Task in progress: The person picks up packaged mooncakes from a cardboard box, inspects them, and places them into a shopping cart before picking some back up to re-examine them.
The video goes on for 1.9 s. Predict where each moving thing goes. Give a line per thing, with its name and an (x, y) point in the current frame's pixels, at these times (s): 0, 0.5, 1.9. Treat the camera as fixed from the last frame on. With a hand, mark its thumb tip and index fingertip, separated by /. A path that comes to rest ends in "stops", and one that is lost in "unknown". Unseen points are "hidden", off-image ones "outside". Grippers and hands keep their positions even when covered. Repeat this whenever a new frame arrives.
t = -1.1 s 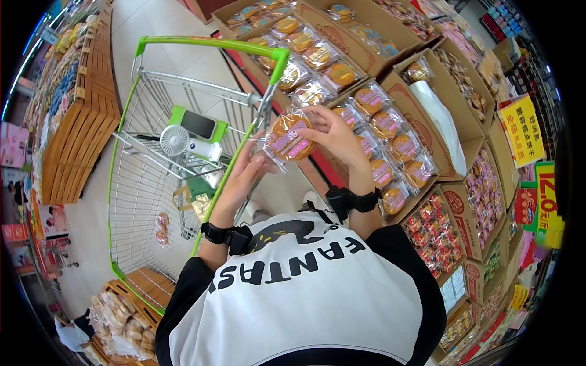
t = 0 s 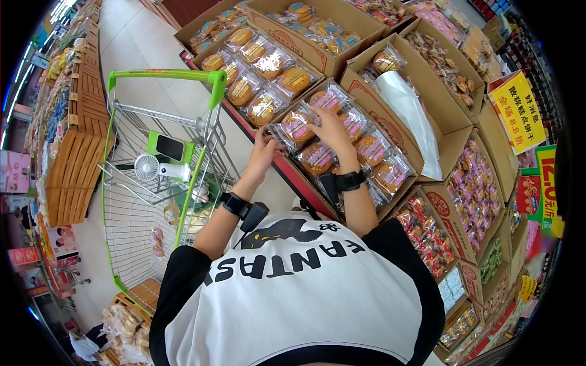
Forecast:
packaged mooncake with pink label: (298, 126) (293, 127) (208, 172)
left hand: (277, 137)/(268, 124) (285, 154)/(288, 132) (144, 227)/(145, 218)
right hand: (309, 123)/(312, 105) (307, 133)/(305, 121) (156, 204)/(151, 199)

